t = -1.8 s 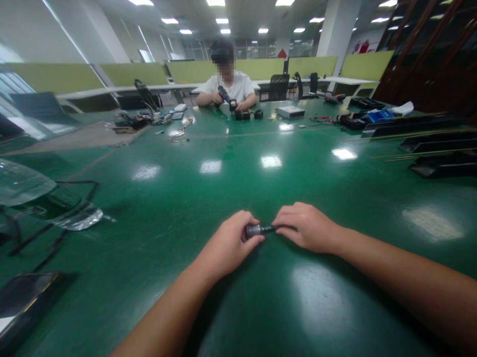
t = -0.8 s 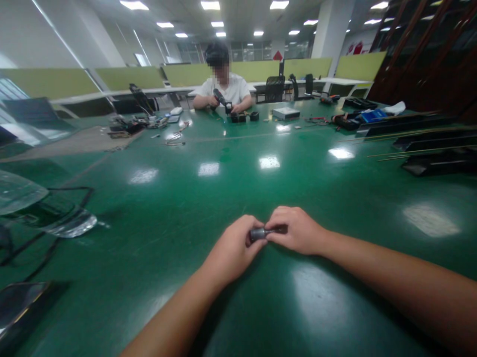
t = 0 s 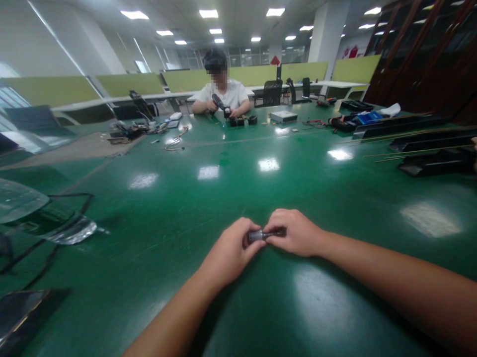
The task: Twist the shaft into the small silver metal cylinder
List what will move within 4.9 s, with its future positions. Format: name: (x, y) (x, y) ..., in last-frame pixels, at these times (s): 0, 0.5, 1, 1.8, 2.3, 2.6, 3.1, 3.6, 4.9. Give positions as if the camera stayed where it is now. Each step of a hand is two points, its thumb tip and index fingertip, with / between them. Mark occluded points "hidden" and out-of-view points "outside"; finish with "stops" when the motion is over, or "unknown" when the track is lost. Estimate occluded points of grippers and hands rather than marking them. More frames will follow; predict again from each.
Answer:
right hand: (269, 240)/(263, 237) (270, 240)/(265, 238) (271, 240)/(265, 238) (271, 240)/(267, 236) (274, 238)/(270, 236) (275, 238)/(272, 235) (276, 240)/(274, 236) (278, 239)/(276, 236) (265, 241)/(261, 238)

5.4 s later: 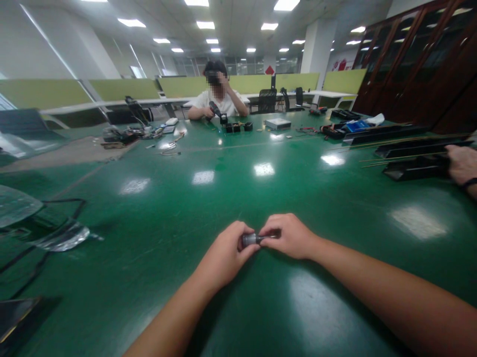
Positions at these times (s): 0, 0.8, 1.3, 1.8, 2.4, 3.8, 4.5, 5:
right hand: (262, 243)/(259, 239) (267, 243)/(264, 239) (269, 242)/(266, 240) (273, 241)/(270, 239) (286, 235)/(282, 232) (262, 240)/(259, 238) (265, 241)/(261, 237) (270, 239)/(267, 236)

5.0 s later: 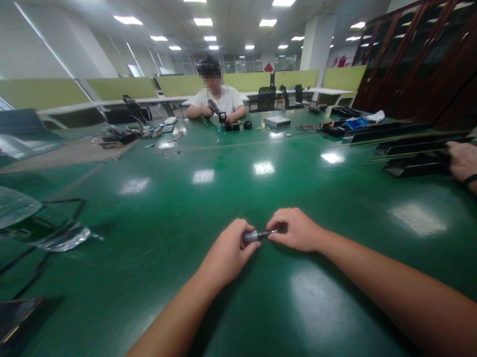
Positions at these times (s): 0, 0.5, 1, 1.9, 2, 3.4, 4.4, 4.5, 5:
right hand: (270, 237)/(268, 234) (275, 236)/(273, 233) (279, 234)/(276, 232) (261, 239)/(259, 237) (260, 239)/(258, 236) (269, 237)/(263, 234) (278, 234)/(272, 233) (279, 234)/(273, 232) (286, 231)/(279, 228)

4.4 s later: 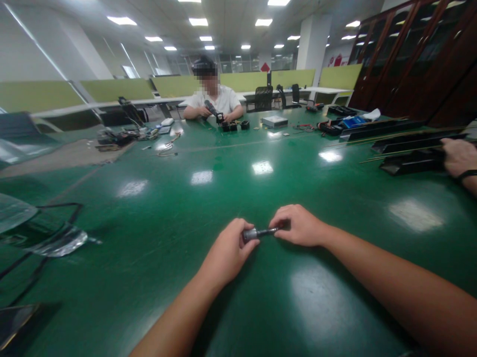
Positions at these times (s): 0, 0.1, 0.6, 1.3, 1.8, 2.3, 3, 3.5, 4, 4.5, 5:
right hand: (277, 234)/(271, 232) (278, 234)/(272, 232) (285, 230)/(278, 228) (276, 234)/(272, 230) (263, 239)/(259, 236) (263, 239)/(259, 236) (264, 238)/(260, 235) (269, 238)/(264, 234) (273, 237)/(270, 234) (277, 237)/(276, 232) (284, 233)/(282, 229)

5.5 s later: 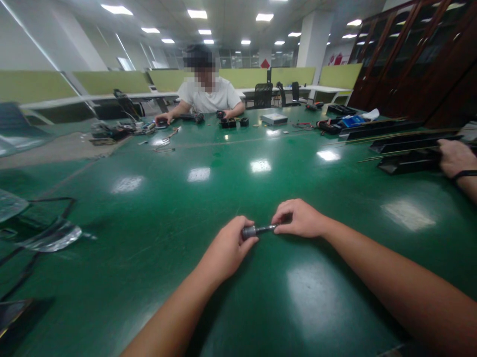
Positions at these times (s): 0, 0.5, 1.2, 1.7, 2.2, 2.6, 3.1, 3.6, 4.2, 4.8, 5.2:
right hand: (273, 233)/(272, 228) (259, 235)/(257, 232) (265, 233)/(259, 231) (267, 233)/(261, 230) (273, 233)/(268, 229) (272, 233)/(270, 229) (275, 231)/(272, 228) (280, 230)/(277, 227) (280, 230)/(278, 226) (261, 233)/(257, 230) (262, 232)/(257, 229)

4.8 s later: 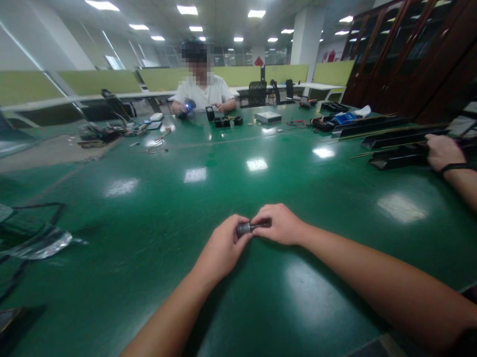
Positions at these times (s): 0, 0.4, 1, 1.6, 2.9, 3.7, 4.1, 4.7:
right hand: (255, 232)/(251, 228) (255, 231)/(250, 228) (258, 230)/(253, 227) (261, 230)/(256, 227) (273, 226)/(270, 222) (264, 230)/(262, 226) (254, 231)/(252, 227) (256, 230)/(251, 227)

